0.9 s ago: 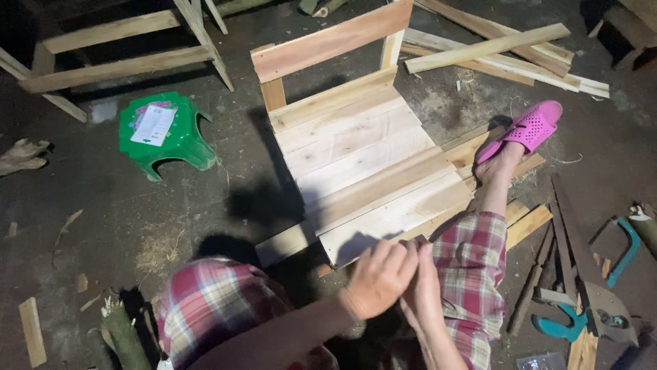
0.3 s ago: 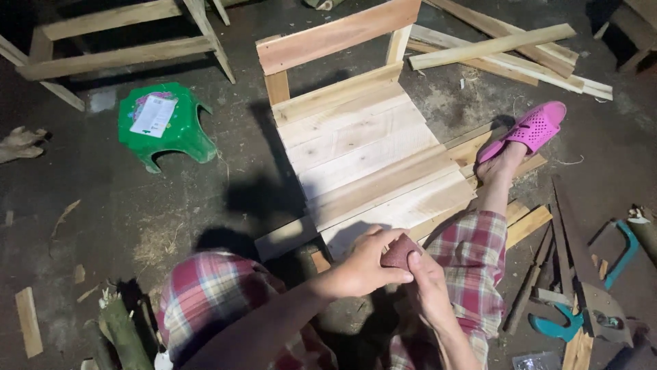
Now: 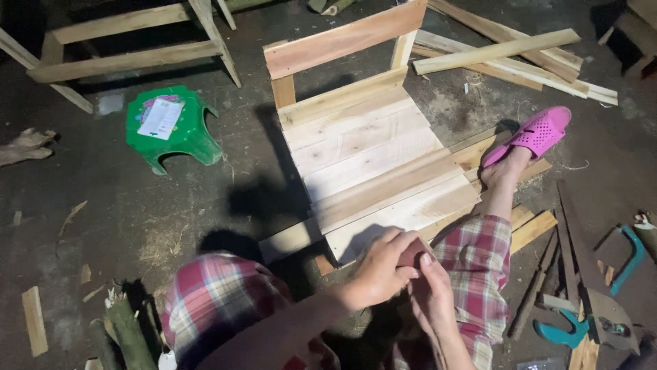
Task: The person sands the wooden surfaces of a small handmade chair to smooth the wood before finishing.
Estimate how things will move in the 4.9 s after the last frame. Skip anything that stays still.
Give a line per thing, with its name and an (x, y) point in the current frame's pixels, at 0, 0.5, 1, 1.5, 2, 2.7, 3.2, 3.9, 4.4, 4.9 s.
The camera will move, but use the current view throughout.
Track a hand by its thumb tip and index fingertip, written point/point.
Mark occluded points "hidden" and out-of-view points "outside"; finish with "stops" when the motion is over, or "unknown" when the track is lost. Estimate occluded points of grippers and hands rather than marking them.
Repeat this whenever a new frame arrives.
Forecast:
reddish-brown sandpaper piece: (414, 254) (450, 191) (427, 186) (448, 191) (413, 233) (420, 236) (417, 207) (368, 240) (344, 254) (353, 242)
left hand: (408, 269)/(417, 232) (374, 230)/(360, 197) (353, 217)/(310, 203) (352, 210)/(319, 202) (371, 219)/(349, 187) (382, 244)/(377, 229) (340, 209)/(318, 205) (323, 202)/(310, 202) (322, 205)/(314, 200) (347, 212)/(307, 203)
right hand: (424, 257)/(406, 250) (439, 193)/(458, 188) (429, 193)/(434, 198) (450, 190)/(452, 187) (428, 215)/(394, 207) (427, 253)/(420, 260) (418, 221)/(420, 198) (387, 246)/(365, 234) (354, 254)/(347, 239) (368, 249)/(350, 228)

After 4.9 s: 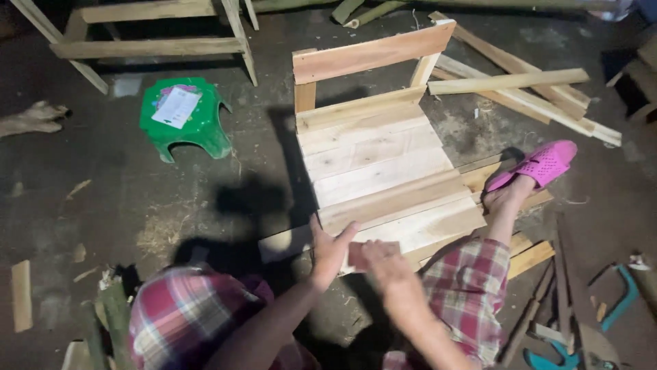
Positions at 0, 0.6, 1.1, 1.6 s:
reddish-brown sandpaper piece: (368, 254) (433, 173) (397, 196) (399, 178)
left hand: (363, 223)/(322, 210) (350, 217)/(325, 211) (350, 217)/(325, 210) (344, 223)/(325, 209)
right hand: (383, 262)/(366, 239) (433, 186)/(435, 177) (419, 201)/(406, 191) (402, 185)/(400, 182)

